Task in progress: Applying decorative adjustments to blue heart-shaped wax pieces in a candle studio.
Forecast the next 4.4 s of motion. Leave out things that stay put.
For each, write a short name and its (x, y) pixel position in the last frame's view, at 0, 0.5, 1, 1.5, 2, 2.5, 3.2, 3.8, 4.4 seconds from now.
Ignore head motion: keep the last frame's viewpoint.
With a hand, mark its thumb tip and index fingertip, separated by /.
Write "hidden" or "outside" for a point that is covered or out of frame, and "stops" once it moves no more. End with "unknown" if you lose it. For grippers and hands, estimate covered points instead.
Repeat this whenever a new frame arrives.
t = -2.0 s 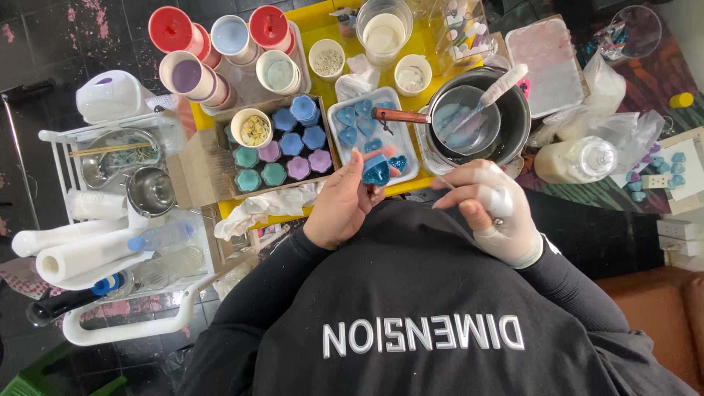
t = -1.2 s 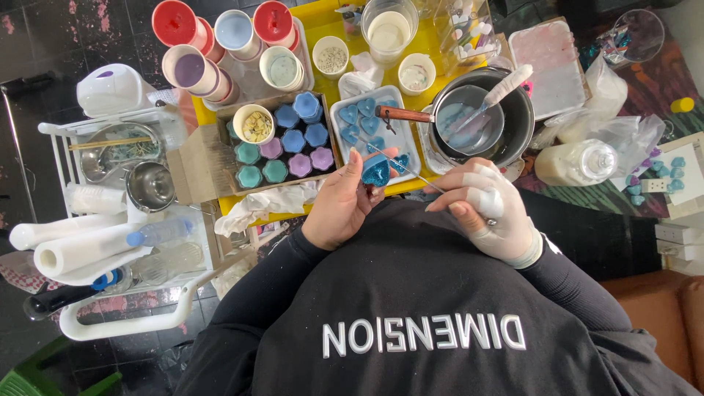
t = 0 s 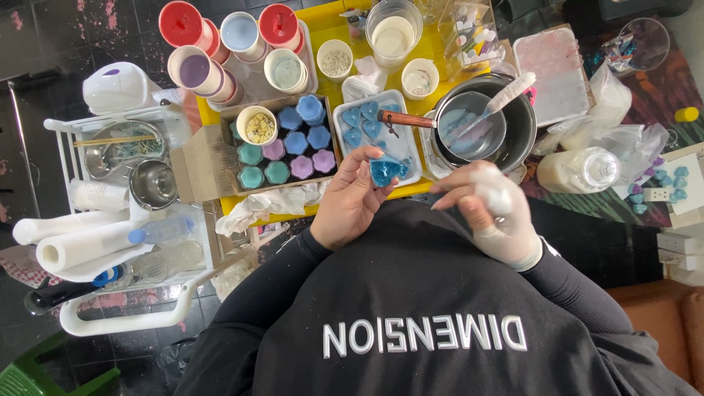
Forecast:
blue glittered wax heart: (384, 172) (379, 171) (355, 158) hidden hidden hidden hidden hidden hidden
thin metal stirring spoon: (460, 158) (464, 159) (417, 181) (407, 177) (411, 181) (408, 183) (409, 187) (412, 184) (415, 182)
left hand: (363, 165)/(377, 156) (358, 165)/(373, 156) (359, 171)/(346, 142) (377, 157)/(366, 125) (378, 160)/(368, 119) (375, 161)/(378, 109) stops
right hand: (459, 201)/(445, 208) (494, 177)/(468, 184) (442, 197)/(425, 201) (417, 205)/(416, 200) (422, 213)/(422, 203) (419, 213)/(419, 202) (433, 216)/(421, 206) (428, 216)/(426, 204) (429, 214)/(427, 202)

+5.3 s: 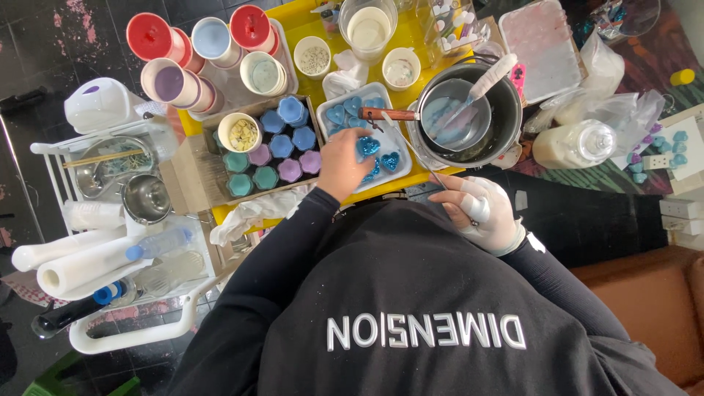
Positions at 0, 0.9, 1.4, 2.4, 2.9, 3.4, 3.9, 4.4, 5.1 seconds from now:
blue glittered wax heart: (367, 146) (385, 136) (385, 136) (385, 136) (385, 136) (385, 136) (385, 136) hidden hidden
blue wax heart: hidden hidden (365, 140) (310, 165) (324, 170) (337, 173) (382, 165) (414, 150) (445, 119)
thin metal stirring spoon: (433, 176) (444, 169) (440, 162) (397, 197) (370, 178) (374, 177) (431, 167) (457, 171) (504, 116)
left hand: (373, 158)/(369, 134) (392, 145)/(380, 123) (371, 149)/(354, 132) (320, 172)/(309, 153) (339, 177)/(325, 151) (350, 181)/(331, 151) (397, 179)/(366, 130) (427, 169)/(405, 116) (451, 137)/(448, 93)
right hand: (440, 205)/(439, 198) (459, 208)/(453, 200) (454, 201)/(448, 193) (401, 209)/(405, 204) (375, 181)/(370, 176) (376, 180)/(377, 176) (404, 163)/(385, 150) (436, 146)/(433, 154) (468, 118)/(469, 121)

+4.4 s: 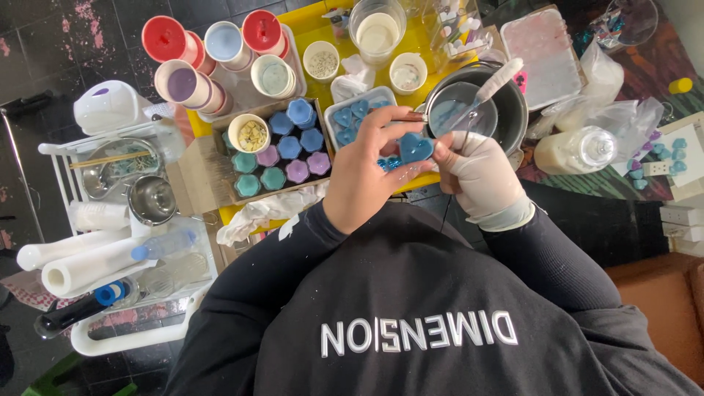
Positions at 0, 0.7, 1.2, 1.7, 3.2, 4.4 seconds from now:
blue wax heart: (415, 147) (445, 119) (429, 103) (443, 97) (437, 118) (444, 125)
thin metal stirring spoon: (458, 171) (505, 117) (482, 118) (479, 118) (477, 109) (480, 119)
left hand: (428, 167)/(407, 115) (452, 136)/(450, 93) (444, 111)/(442, 105) (465, 101)/(446, 94) (440, 140)/(443, 109) (452, 146)/(451, 113)
right hand: (438, 146)/(435, 154) (470, 119)/(471, 122) (459, 130)/(458, 111) (445, 130)/(455, 115) (455, 137)/(470, 131) (458, 116)/(463, 115)

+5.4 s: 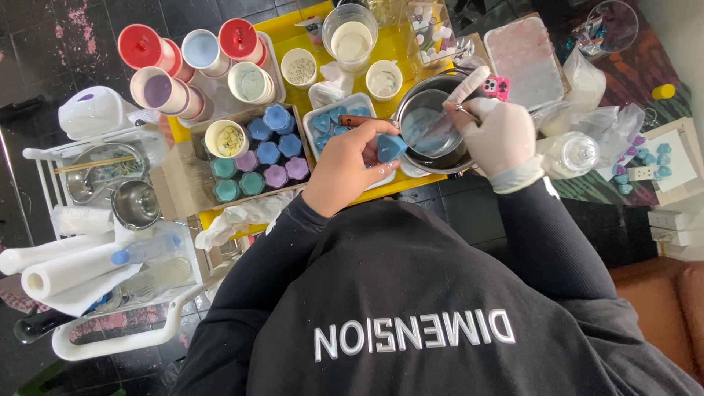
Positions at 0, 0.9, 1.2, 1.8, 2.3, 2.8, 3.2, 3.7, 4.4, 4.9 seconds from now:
blue wax heart: (391, 147) (328, 184) (320, 193) (324, 194) (352, 197) (365, 203) stops
thin metal stirring spoon: (438, 122) (369, 189) (365, 190) (367, 185) (431, 210) (451, 216) (462, 204) (461, 201) stops
small blue glitter tube: hidden hidden hidden hidden (394, 188) (393, 198) (385, 199) stops
left hand: (395, 166)/(395, 133) (342, 199)/(337, 167) (333, 208)/(326, 171) (332, 210)/(328, 180) (354, 216)/(363, 178) (365, 224)/(382, 182) stops
right hand: (448, 110)/(462, 116) (371, 195)/(373, 192) (367, 194)/(369, 187) (369, 193)/(372, 181) (405, 196)/(404, 179) (412, 208)/(409, 188) (422, 210)/(399, 197) (418, 213)/(397, 195) (417, 215)/(396, 196) (423, 212)/(397, 197)

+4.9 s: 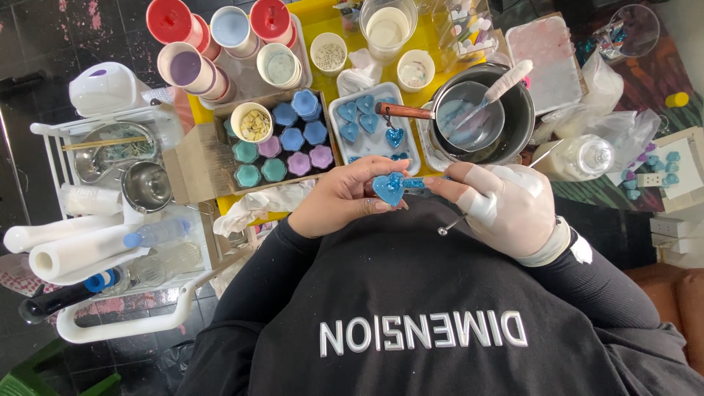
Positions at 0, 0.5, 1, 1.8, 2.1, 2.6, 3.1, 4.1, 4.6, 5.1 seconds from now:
blue wax heart: (388, 188) (389, 188) (388, 187) (381, 179) (350, 174) (350, 186) (359, 183) (385, 179) stops
thin metal stirring spoon: (500, 186) (503, 186) (501, 185) (468, 201) (433, 181) (403, 173) (428, 171) (466, 191) (469, 196) (458, 199)
small blue glitter tube: (415, 183) (417, 182) (416, 181) (429, 173) (419, 173) (403, 173) (388, 174) hidden hidden hidden
left hand: (388, 209)/(407, 164) (388, 210)/(407, 164) (387, 209)/(406, 164) (381, 201)/(397, 157) (356, 197)/(364, 151) (354, 206)/(361, 167) (363, 201)/(359, 160) (367, 153)/(407, 165) stops
right hand: (453, 199)/(432, 181) (451, 197)/(438, 178) (455, 197)/(435, 179) (434, 182)/(439, 169) (400, 185)/(398, 176) (388, 177)/(392, 173) (404, 172)/(410, 168) (505, 233)/(478, 216) (482, 224)/(466, 217) (473, 222)/(461, 216)

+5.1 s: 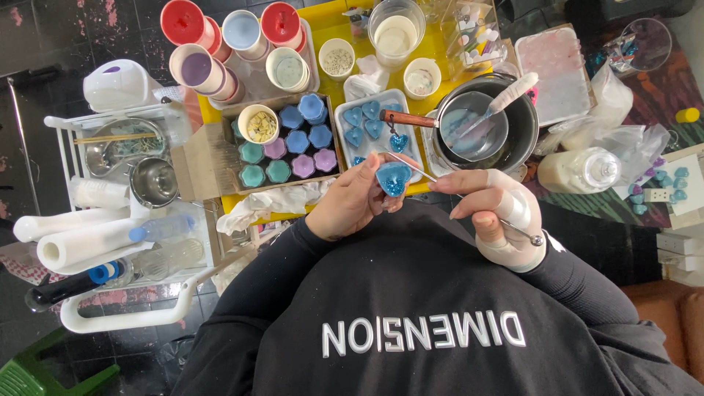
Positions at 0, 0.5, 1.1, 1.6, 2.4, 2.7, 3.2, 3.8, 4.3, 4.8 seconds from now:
blue wax heart: (393, 178) (392, 178) (403, 179) (409, 175) (404, 171) stops
thin metal stirring spoon: (462, 195) (462, 195) (478, 173) (470, 191) (463, 193) (461, 193) (459, 185) (461, 188) (460, 191) (459, 193)
left hand: (372, 152)/(414, 164) (371, 153)/(414, 164) (383, 174)/(410, 154) (395, 176)/(416, 156) (390, 176)/(410, 145) stops
right hand: (476, 217)/(464, 212) (479, 219)/(461, 205) (514, 197)/(484, 192) (488, 206)/(464, 202) (467, 215)/(450, 205) (468, 214)/(453, 202) (470, 212)/(455, 199) (469, 211)/(452, 198) (463, 211)/(450, 198) (459, 212)/(449, 199)

